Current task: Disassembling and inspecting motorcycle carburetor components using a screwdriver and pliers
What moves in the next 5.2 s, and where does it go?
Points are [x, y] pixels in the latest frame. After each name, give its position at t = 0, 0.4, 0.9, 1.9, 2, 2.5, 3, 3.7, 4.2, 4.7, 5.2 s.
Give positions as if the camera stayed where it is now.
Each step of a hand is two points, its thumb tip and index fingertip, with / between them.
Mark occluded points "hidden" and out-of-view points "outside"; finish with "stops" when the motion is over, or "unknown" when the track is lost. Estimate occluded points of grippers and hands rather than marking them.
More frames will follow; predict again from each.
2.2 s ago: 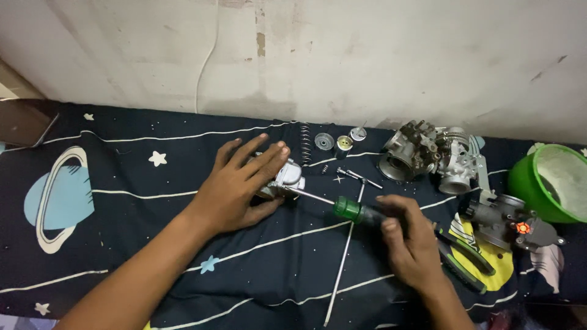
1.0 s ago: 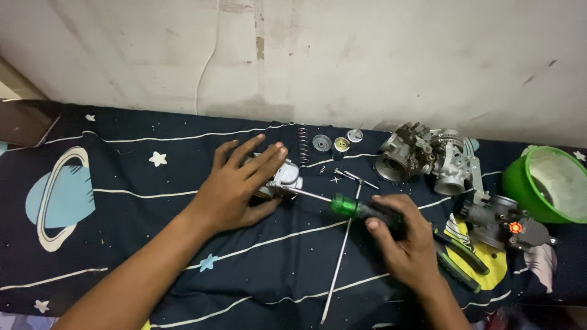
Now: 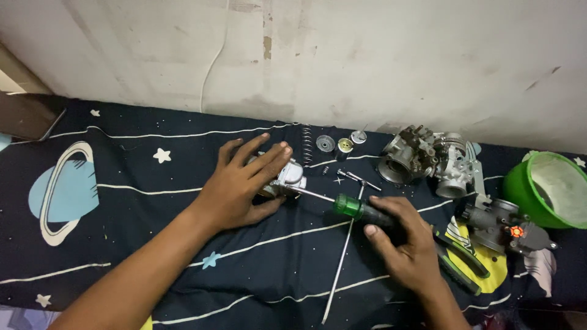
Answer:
right hand: [369, 227]/[372, 201] [380, 220]/[377, 201] [365, 232]/[374, 211] [366, 235]/[375, 213] [369, 232]/[374, 206] [362, 239]/[377, 208] [366, 233]/[376, 210] [376, 223]/[371, 213] [367, 231]/[375, 213] [372, 226]/[371, 204] [366, 230]/[347, 216]

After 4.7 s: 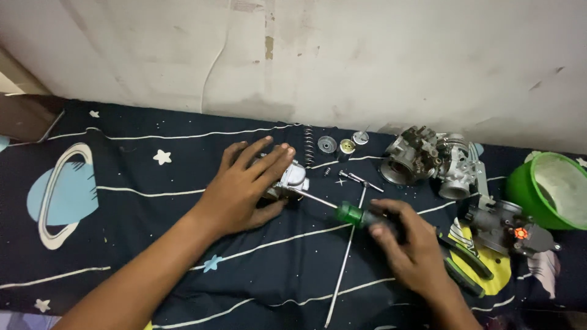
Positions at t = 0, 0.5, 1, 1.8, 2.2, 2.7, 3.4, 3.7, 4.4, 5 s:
green and black screwdriver: [352, 215] [353, 214] [350, 215] [350, 213] [348, 212] [346, 213] [361, 207] [376, 214] [431, 262] [417, 255]
left hand: [286, 198]/[292, 153] [291, 200]/[296, 154] [290, 200]/[292, 153] [290, 202]/[295, 157] [290, 201]/[293, 155] [291, 198]/[291, 154] [290, 202]/[296, 156] [304, 205]/[307, 158] [410, 257]/[419, 217] [396, 260]/[408, 219]
right hand: [375, 228]/[373, 205] [369, 232]/[349, 218] [354, 233]/[344, 214] [361, 233]/[336, 211] [355, 229]/[337, 209] [349, 227]/[335, 198] [368, 226]/[359, 195] [377, 233]/[386, 198] [438, 274]/[454, 253] [424, 270]/[442, 253]

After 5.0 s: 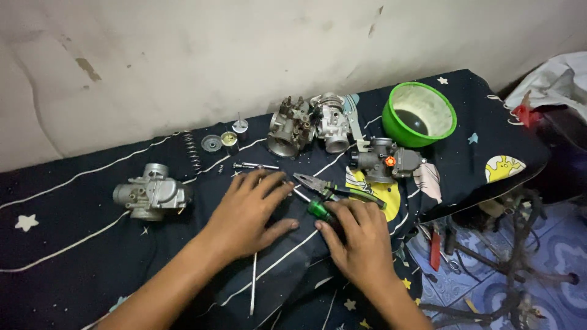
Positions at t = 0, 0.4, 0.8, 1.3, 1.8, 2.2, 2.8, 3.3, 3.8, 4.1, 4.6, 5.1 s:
small short spring: [221, 169] [221, 169] [221, 169] [217, 168] [212, 168] [207, 168] [213, 173] [212, 173] [211, 174] [203, 169] [198, 169] [207, 167]
silver adjustment screw: [243, 166] [243, 166] [243, 166] hidden hidden hidden hidden hidden hidden [217, 159] [214, 160] [204, 169]
left hand: [295, 226]/[294, 186] [252, 195]/[240, 149] [211, 189]/[194, 149] [184, 186]/[175, 160] [192, 193]/[182, 162] [201, 194]/[197, 167] [202, 183]/[203, 172] [199, 184]/[201, 172] [199, 183]/[200, 170] [192, 178]/[191, 169] stops
right hand: [318, 225]/[327, 205] [314, 222]/[320, 198] [266, 209]/[268, 186] [217, 179]/[220, 162] [217, 181]/[217, 168] [205, 173]/[200, 164] [217, 161]/[215, 158] [238, 180]/[235, 166] [233, 182]/[224, 170] [214, 159]/[210, 149] [212, 160]/[208, 149] [203, 172]/[199, 156]

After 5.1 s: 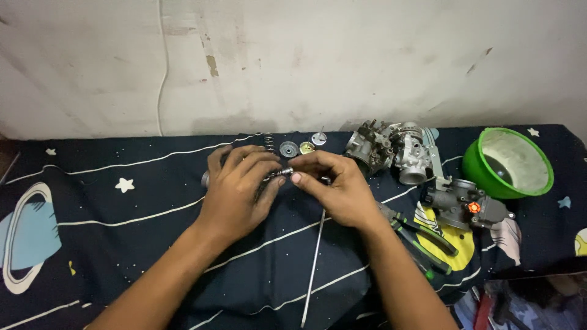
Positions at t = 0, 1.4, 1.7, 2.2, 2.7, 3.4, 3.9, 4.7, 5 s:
silver carburetor body: [235, 182] [236, 185] [232, 186] [233, 186] [236, 185] [246, 183] [248, 184] [253, 183] [253, 181]
small short spring: [286, 171] [284, 175] [281, 175] [281, 177] [281, 178] [279, 183] [276, 185] [284, 174] [277, 176]
silver adjustment screw: [283, 172] [279, 176] [276, 177] [276, 179] [277, 180] [274, 185] [271, 188] [279, 176] [279, 176]
left hand: [282, 179]/[282, 169] [272, 202]/[264, 159] [253, 230]/[239, 150] [234, 223]/[230, 163] [240, 222]/[231, 171] [250, 216]/[245, 164] [254, 216]/[250, 160] [255, 215]/[261, 155] [256, 215]/[260, 153]
right hand: [292, 177]/[290, 161] [288, 179]/[289, 166] [287, 182]/[288, 174] [285, 183]/[284, 171] [286, 183]/[285, 170] [282, 187]/[283, 175] [278, 188]/[278, 178] [289, 179]/[292, 170] [285, 181]/[287, 170]

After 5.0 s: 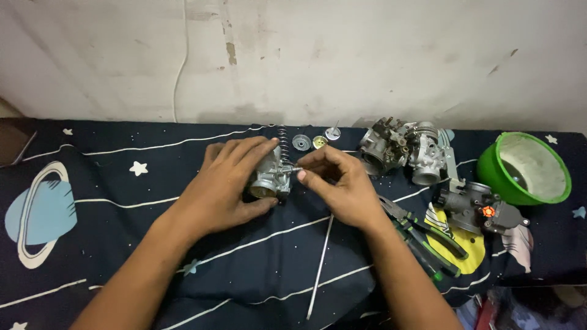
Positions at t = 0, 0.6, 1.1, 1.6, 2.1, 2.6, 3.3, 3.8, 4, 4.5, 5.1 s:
right hand: [299, 174]/[301, 163] [294, 177]/[295, 165] [296, 173]/[296, 164] [294, 172]/[296, 164] [296, 167]/[301, 176] [295, 159]/[304, 183] [303, 176]/[298, 165] [299, 173]/[297, 165] [298, 173]/[298, 169] [301, 166]/[304, 176] [301, 158]/[310, 180]

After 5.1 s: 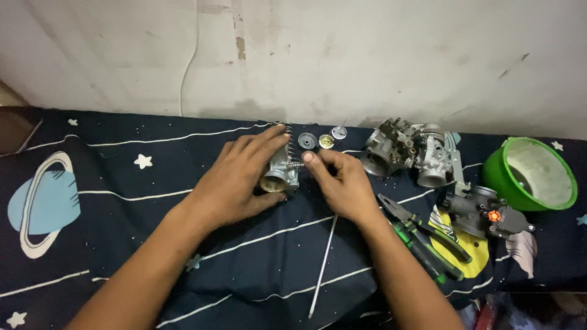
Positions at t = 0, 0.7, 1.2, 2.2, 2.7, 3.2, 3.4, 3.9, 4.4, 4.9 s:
right hand: [308, 156]/[315, 178] [308, 168]/[306, 158] [305, 164]/[306, 162] [304, 156]/[310, 183] [311, 163]/[311, 157] [307, 168]/[303, 161] [306, 167]/[304, 165] [307, 162]/[309, 175] [295, 174]/[292, 162] [304, 171]/[297, 160]

